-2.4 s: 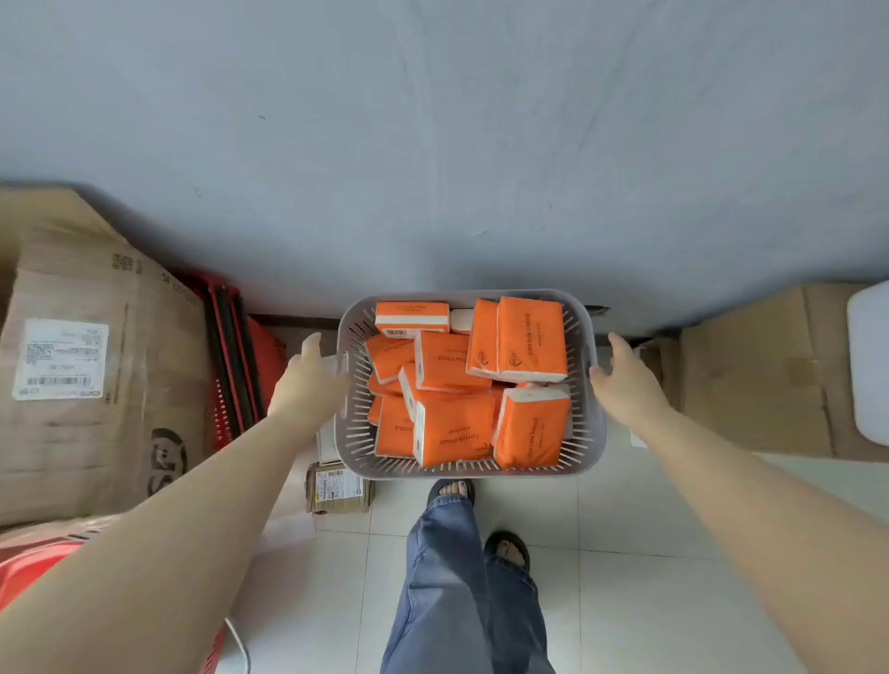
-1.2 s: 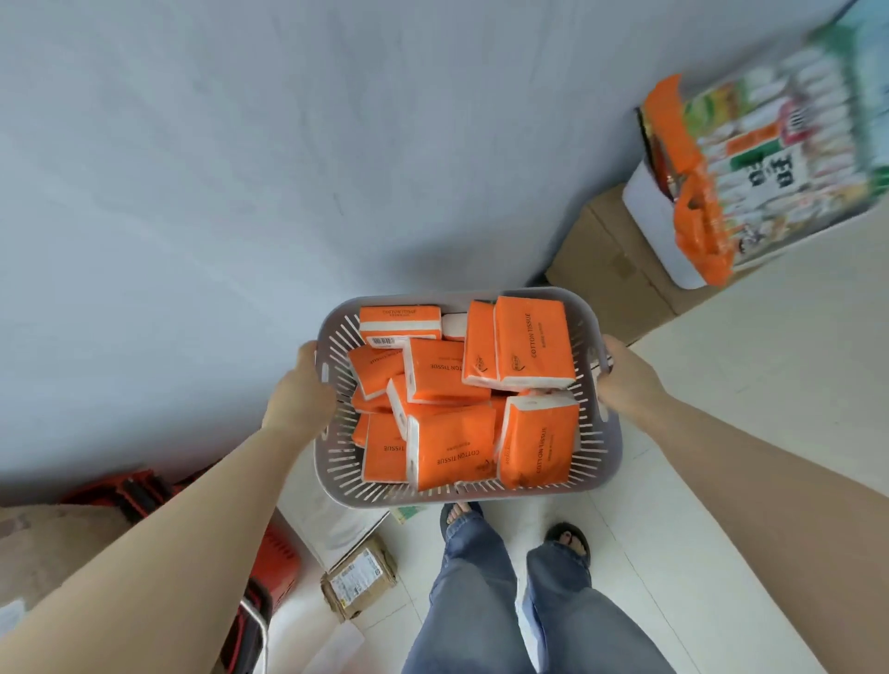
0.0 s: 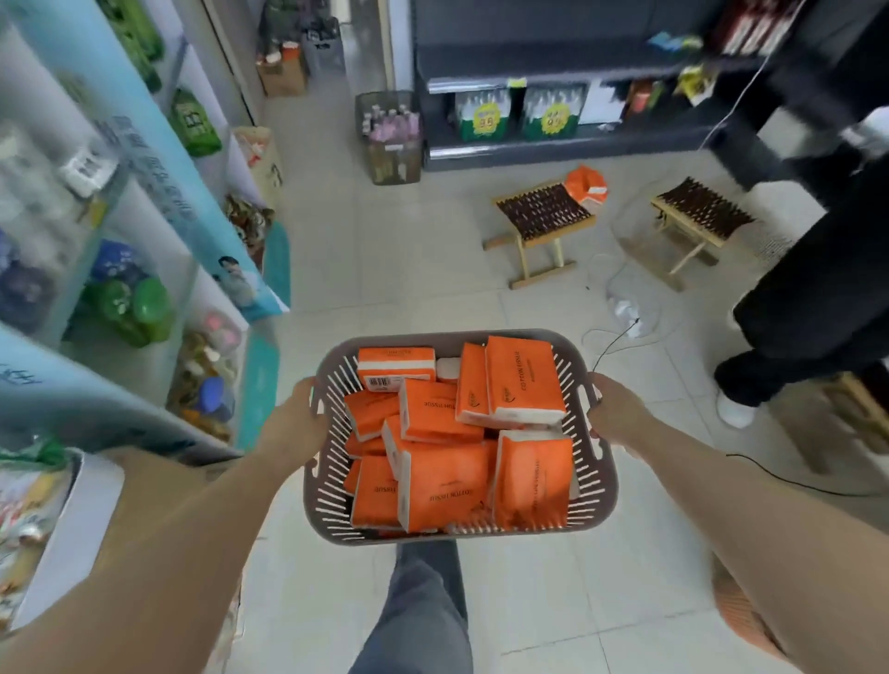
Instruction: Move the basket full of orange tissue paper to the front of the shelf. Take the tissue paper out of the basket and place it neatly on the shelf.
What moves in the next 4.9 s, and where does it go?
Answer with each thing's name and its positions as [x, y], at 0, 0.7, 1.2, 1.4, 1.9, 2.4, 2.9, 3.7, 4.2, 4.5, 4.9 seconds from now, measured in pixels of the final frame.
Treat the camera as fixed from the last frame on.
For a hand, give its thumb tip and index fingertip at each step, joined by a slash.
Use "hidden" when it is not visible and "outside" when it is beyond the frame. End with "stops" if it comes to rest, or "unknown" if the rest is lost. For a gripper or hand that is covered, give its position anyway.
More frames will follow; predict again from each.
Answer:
gray plastic basket: [460, 438] [488, 197] [475, 105] [469, 84] [477, 58] [479, 60] [486, 85] [485, 162] [484, 169] stops
orange tissue pack: [525, 379] [537, 143] [513, 55] [505, 37] [508, 14] [507, 18] [512, 43] [503, 128] [503, 139] stops
orange tissue pack: [472, 382] [502, 146] [487, 58] [480, 39] [486, 17] [487, 20] [494, 46] [489, 131] [489, 142] stops
orange tissue pack: [436, 411] [474, 183] [465, 96] [460, 76] [468, 51] [470, 54] [477, 79] [477, 156] [476, 164] stops
orange tissue pack: [444, 486] [478, 201] [466, 99] [458, 78] [468, 49] [472, 52] [487, 78] [485, 159] [485, 169] stops
orange tissue pack: [532, 479] [533, 196] [508, 93] [499, 73] [502, 45] [504, 45] [518, 66] [510, 149] [508, 160] stops
orange tissue pack: [394, 443] [448, 172] [443, 77] [437, 56] [450, 29] [455, 31] [471, 53] [471, 142] [472, 156] stops
left hand: [328, 408]/[323, 382] [416, 143]/[408, 139] [416, 54]/[412, 53] [412, 33]/[410, 31] outside/[431, 7] [440, 15]/[432, 18] [440, 53]/[438, 49] [448, 138]/[444, 136] [451, 151]/[448, 146] stops
right hand: [594, 408]/[574, 384] [575, 163]/[571, 159] [542, 73]/[538, 73] [531, 56]/[531, 56] [535, 36]/[536, 36] [530, 29]/[530, 31] [538, 47]/[531, 49] [520, 135]/[520, 133] [518, 148]/[519, 144] stops

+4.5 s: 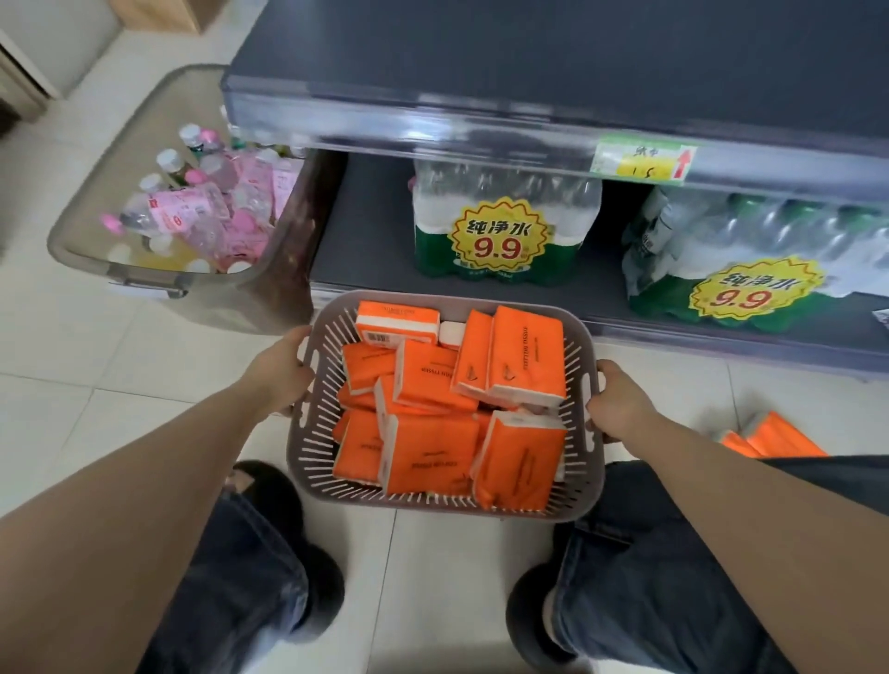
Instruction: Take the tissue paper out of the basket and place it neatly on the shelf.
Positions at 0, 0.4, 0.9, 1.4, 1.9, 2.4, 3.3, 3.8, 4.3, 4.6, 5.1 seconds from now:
gray plastic basket: [446, 406] [454, 406] [461, 398] stops
orange tissue pack: [528, 356] [529, 354] [534, 346] [535, 343] [532, 346] [534, 350] [525, 277] [532, 219] [457, 148] [394, 114] outside
orange tissue pack: [474, 353] [480, 350] [486, 340] [489, 339] [490, 338] [488, 338] [434, 281] [421, 208] [345, 116] [277, 43] outside
orange tissue pack: [429, 377] [438, 379] [442, 372] [443, 370] [447, 364] stops
orange tissue pack: [431, 453] [437, 448] [442, 437] [442, 434] [442, 437] [442, 437] [442, 437] [442, 437] [442, 437] [442, 437] hidden
orange tissue pack: [520, 460] [521, 454] [525, 443] [525, 441] [523, 444] [523, 444] [523, 444] [523, 444] [523, 444] [523, 444] hidden
orange tissue pack: [390, 403] [400, 397] [407, 386] [409, 384] hidden hidden hidden hidden hidden hidden hidden
left hand: [306, 369]/[314, 330] [327, 362]/[333, 331] [334, 353]/[340, 321] [366, 324]/[354, 307] [485, 358]/[474, 372] [482, 366]/[475, 373] [426, 263]/[417, 266] [379, 137]/[429, 185] [428, 147]/[391, 118] [349, 94]/[325, 71] outside
right hand: [575, 397]/[583, 368] [574, 394]/[587, 366] [576, 384]/[588, 359] [595, 350]/[598, 338] [537, 339]/[547, 353] [539, 351]/[549, 357] [529, 291]/[532, 297] [540, 226]/[533, 248] [452, 178]/[464, 182] [429, 117]/[495, 140] outside

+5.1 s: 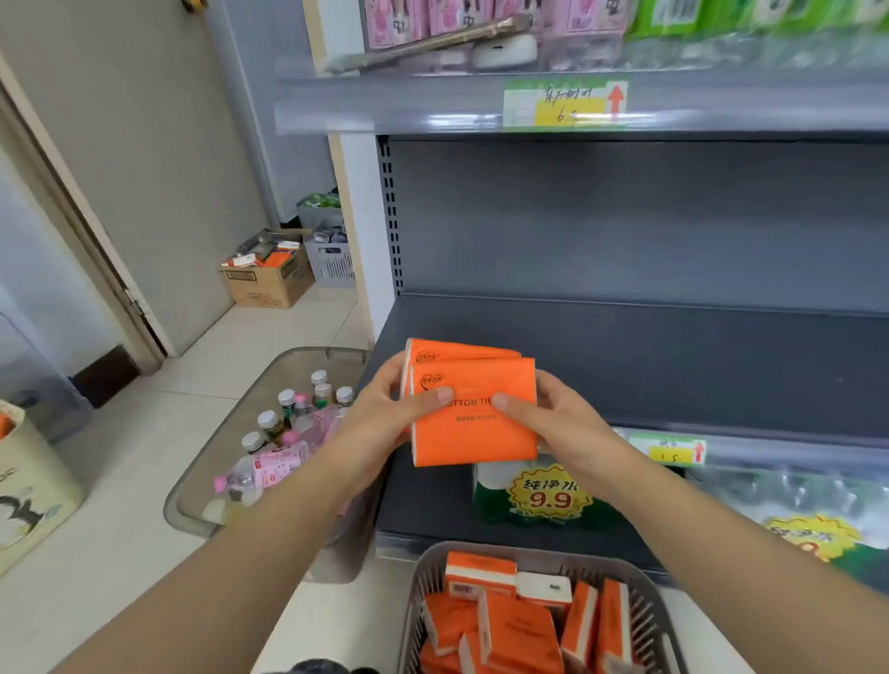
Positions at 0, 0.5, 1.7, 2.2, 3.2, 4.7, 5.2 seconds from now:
orange tissue pack: [474, 411] [451, 332] [442, 295] stops
orange tissue pack: [458, 352] [443, 288] [442, 261] stops
left hand: [455, 395]/[437, 355] [436, 313]/[427, 300] [431, 283]/[424, 264] [425, 288]/[423, 270] [470, 313]/[453, 266] [505, 607]/[478, 537] [499, 671]/[479, 627]
right hand: [494, 397]/[497, 373] [459, 317]/[473, 305] [448, 289]/[460, 265] [459, 286]/[468, 266] [495, 321]/[506, 277] [550, 634]/[551, 552] [543, 644]/[538, 592]

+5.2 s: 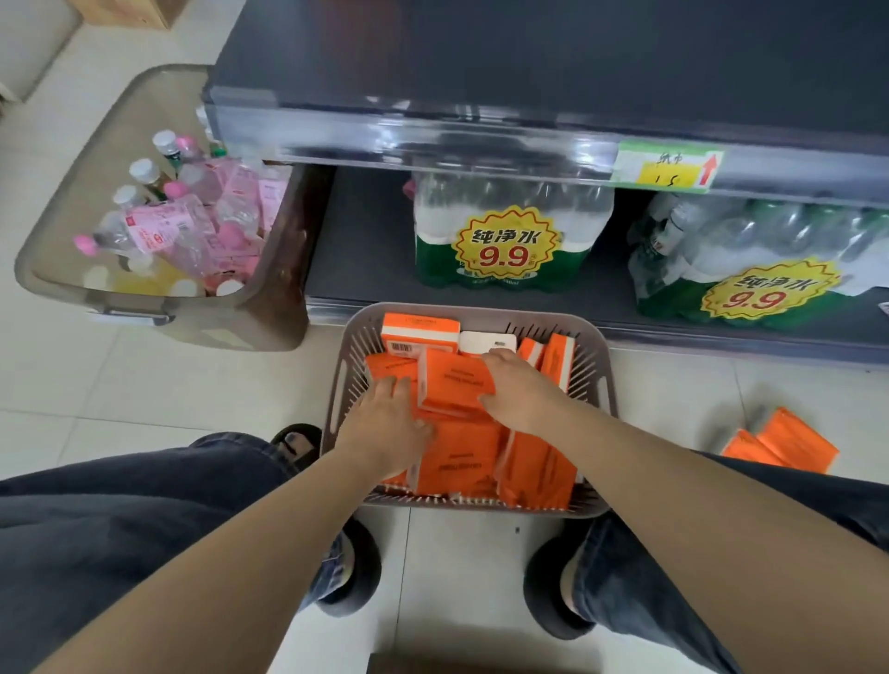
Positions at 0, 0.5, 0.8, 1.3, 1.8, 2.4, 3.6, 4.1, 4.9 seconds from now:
orange tissue pack: [456, 382] [457, 383] [455, 389] [457, 393] [469, 375] [489, 290] [409, 136] outside outside
orange tissue pack: [456, 456] [455, 451] [453, 456] [453, 462] [440, 456] [409, 370] [288, 37] outside outside
left hand: [432, 416]/[416, 382] [442, 441]/[426, 424] [437, 445]/[425, 432] [438, 449]/[426, 433] [423, 445]/[421, 432] [383, 358]/[372, 355] [353, 93]/[334, 100] outside outside
right hand: [480, 393]/[481, 350] [458, 382]/[457, 352] [452, 392]/[449, 352] [451, 400]/[446, 365] [467, 367]/[473, 354] [498, 290]/[504, 289] [405, 159]/[409, 168] outside/[431, 27] outside

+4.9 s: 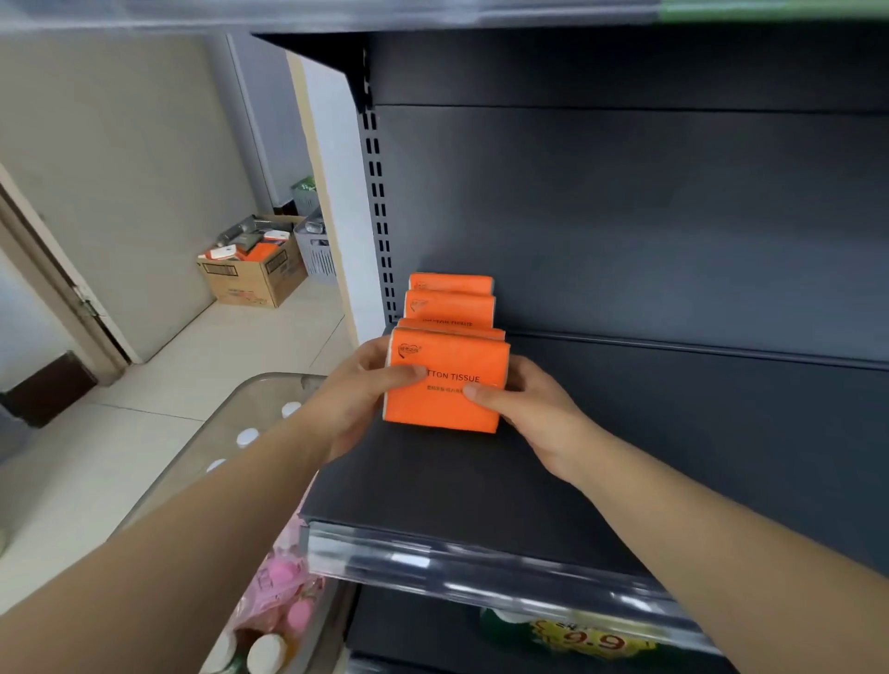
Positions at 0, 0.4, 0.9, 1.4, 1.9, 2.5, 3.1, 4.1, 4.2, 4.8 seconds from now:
orange tissue pack: [446, 381] [441, 368] [440, 380] [440, 380] [439, 374] [435, 356] stops
left hand: [427, 373]/[422, 346] [425, 359]/[420, 332] [422, 368]/[425, 342] [422, 367]/[415, 345] [423, 351]/[402, 309] [464, 485]/[454, 385] outside/[520, 632] outside outside outside
right hand: [461, 387]/[480, 356] [455, 374]/[479, 336] [455, 362]/[472, 338] [458, 359]/[478, 330] [495, 368]/[513, 307] [566, 497]/[572, 393] outside/[649, 659] outside outside outside

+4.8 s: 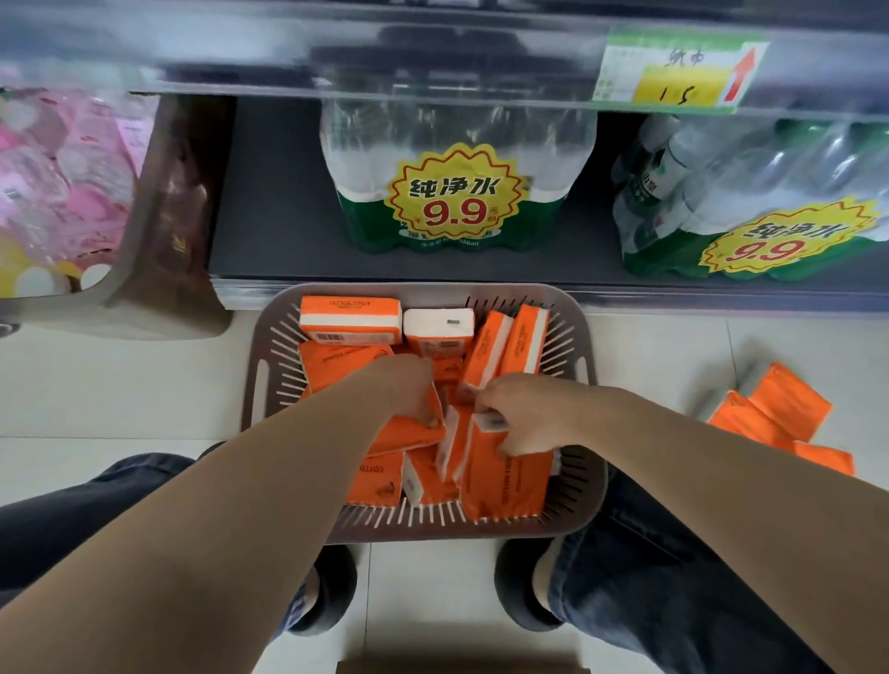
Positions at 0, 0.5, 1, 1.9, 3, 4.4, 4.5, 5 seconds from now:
orange tissue pack: [506, 467] [509, 464] [496, 419] [180, 44] outside outside outside outside
orange tissue pack: [408, 421] [391, 446] [383, 385] [165, 75] outside outside outside outside
left hand: [436, 414]/[424, 388] [416, 399]/[408, 386] [384, 348]/[362, 341] [57, 55]/[96, 48] outside outside outside outside
right hand: [503, 444]/[495, 434] [502, 448]/[511, 424] [507, 386]/[530, 374] [330, 36]/[338, 58] outside outside outside outside

